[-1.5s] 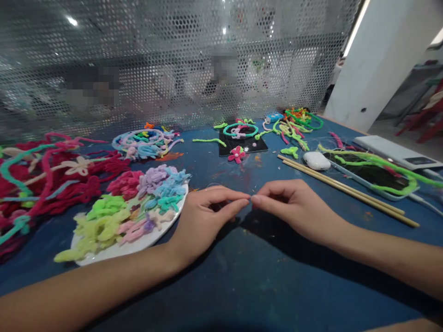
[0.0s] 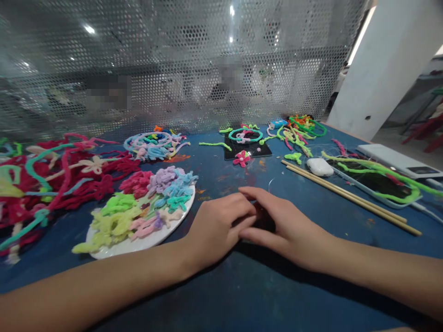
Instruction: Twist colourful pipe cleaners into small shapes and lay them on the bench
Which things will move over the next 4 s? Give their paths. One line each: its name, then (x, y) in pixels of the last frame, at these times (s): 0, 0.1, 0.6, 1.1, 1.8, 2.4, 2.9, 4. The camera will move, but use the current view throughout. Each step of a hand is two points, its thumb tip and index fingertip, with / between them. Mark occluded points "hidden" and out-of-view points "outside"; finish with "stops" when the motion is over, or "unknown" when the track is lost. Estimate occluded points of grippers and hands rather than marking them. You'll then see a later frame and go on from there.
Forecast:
pink pipe-cleaner flower: (242, 159) (242, 159) (242, 159) (238, 160) (238, 117) (230, 160) (230, 160) (167, 160)
small light green pipe-cleaner piece: hidden hidden hidden hidden (245, 153) (258, 109) (279, 35) hidden
left hand: (254, 217)/(257, 224) (253, 214)/(257, 220) (243, 191)/(244, 197) (262, 237)/(259, 240) (263, 237)/(259, 238) (263, 239)/(259, 237) (263, 237)/(260, 237) (262, 245)/(264, 239)
right hand: (239, 233)/(234, 199) (245, 217)/(240, 212) (260, 186)/(263, 200) (240, 161)/(238, 155) (242, 118)/(244, 119) (240, 150)/(243, 149) (280, 62)/(279, 63) (171, 161)/(176, 159)

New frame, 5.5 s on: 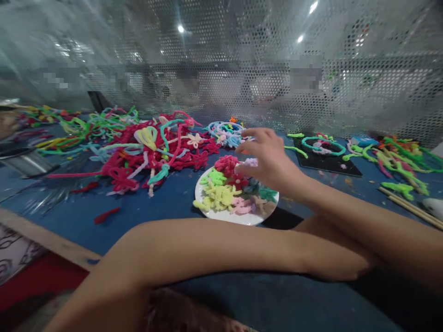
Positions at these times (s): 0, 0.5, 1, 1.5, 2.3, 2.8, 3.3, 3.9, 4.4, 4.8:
pink pipe cleaner with teal loop: (174, 157) (174, 157) (174, 157) (174, 157) (174, 157) (174, 157) (176, 193) (158, 178) (135, 146) hidden
tangled bunch of pastel and pink pipe cleaners: (159, 140) (159, 140) (159, 140) (148, 137) (143, 145) stops
right hand: (236, 172)/(234, 162) (287, 160)/(283, 159) (285, 237)/(277, 234) (289, 239)/(280, 235) (288, 237)/(280, 233) (240, 210)/(233, 207) (175, 206)/(181, 196) (154, 185)/(157, 184) (98, 129)/(115, 140) (158, 193)/(158, 187)

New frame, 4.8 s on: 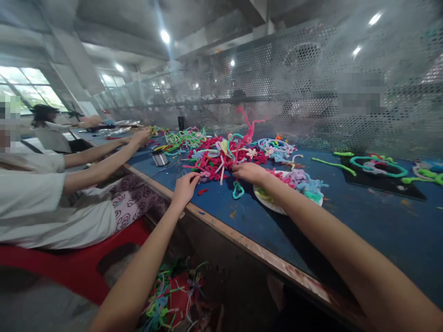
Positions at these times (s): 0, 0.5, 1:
small lilac pipe-cleaner shape: hidden (236, 166) (303, 161)
left hand: (200, 174)/(200, 175) (232, 165)/(233, 164) (252, 166)/(253, 168)
right hand: (234, 179)/(233, 176) (242, 167)/(239, 165) (302, 159)/(304, 162)

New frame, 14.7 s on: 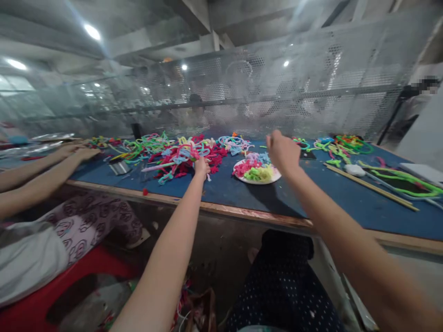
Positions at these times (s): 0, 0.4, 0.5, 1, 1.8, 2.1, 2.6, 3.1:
tangled bunch of pastel and pink pipe cleaners: (183, 157) (189, 156) (189, 155) (187, 160) (192, 155) stops
left hand: (210, 153)/(210, 155) (200, 162)/(198, 161) (190, 163)/(187, 160) (190, 177)/(188, 175) (197, 157)/(196, 156) (198, 159)/(196, 159) (203, 160)/(203, 161) (204, 161)/(203, 161)
right hand: (266, 142)/(270, 144) (227, 155)/(228, 149) (210, 159)/(211, 155) (184, 169)/(187, 163) (190, 165)/(193, 162) (195, 164)/(198, 164) (195, 162)/(196, 162) (194, 170)/(194, 171)

